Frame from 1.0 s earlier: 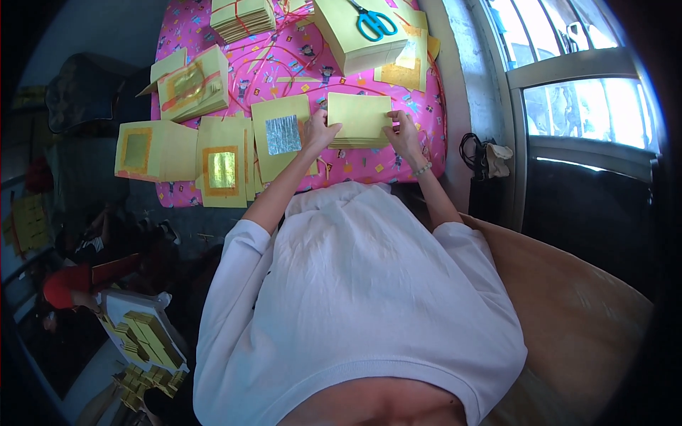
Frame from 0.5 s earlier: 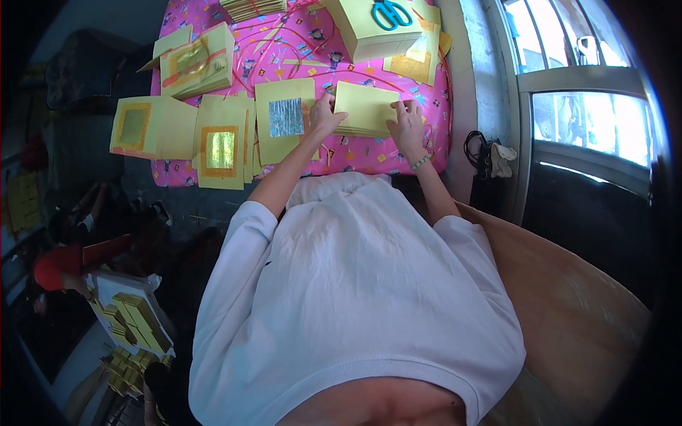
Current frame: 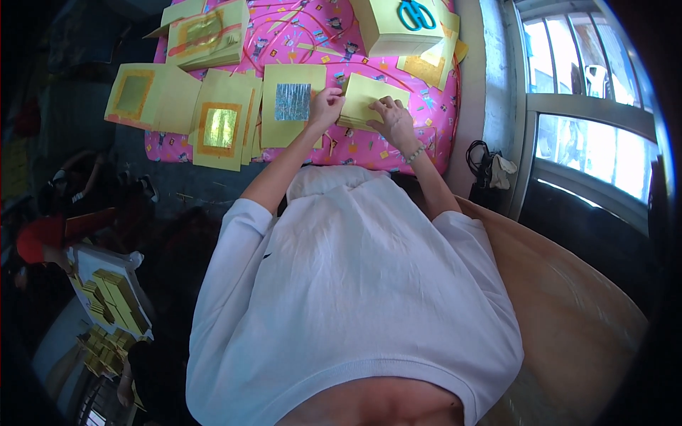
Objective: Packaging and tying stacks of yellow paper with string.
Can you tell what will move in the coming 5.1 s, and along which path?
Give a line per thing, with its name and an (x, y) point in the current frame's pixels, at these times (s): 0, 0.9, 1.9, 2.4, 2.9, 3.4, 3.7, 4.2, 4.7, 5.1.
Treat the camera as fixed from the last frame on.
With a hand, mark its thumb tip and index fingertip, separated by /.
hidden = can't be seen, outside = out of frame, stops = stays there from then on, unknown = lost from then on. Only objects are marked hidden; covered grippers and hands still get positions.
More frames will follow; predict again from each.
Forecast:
yellow paper sheet with silver foil: (292, 104) (295, 105) (296, 103) (296, 102) (297, 103) (298, 93) (292, 86) (298, 88) stops
left hand: (346, 102)/(341, 94) (303, 132)/(303, 123) (290, 144)/(287, 140) (291, 142)/(287, 139) (291, 143)/(287, 139) (292, 128)/(289, 112) (301, 113)/(298, 88) unknown
right hand: (370, 124)/(373, 108) (368, 126)/(375, 105) (314, 142)/(317, 138) (312, 138)/(317, 136) (313, 138)/(319, 137) (314, 122)/(319, 118) (318, 78)/(326, 78) (315, 73)/(317, 67) (308, 74)/(302, 68) (309, 76)/(302, 70)

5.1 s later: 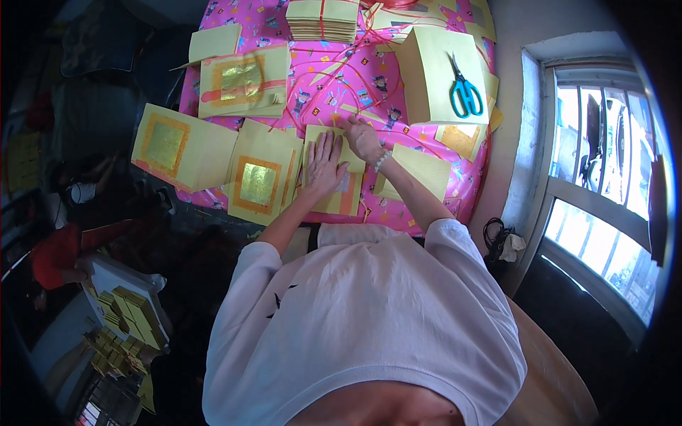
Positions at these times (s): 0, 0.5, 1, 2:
right hand: (347, 134)/(340, 125) (352, 152)/(353, 143) (354, 167)/(353, 160) (352, 161)/(350, 154)

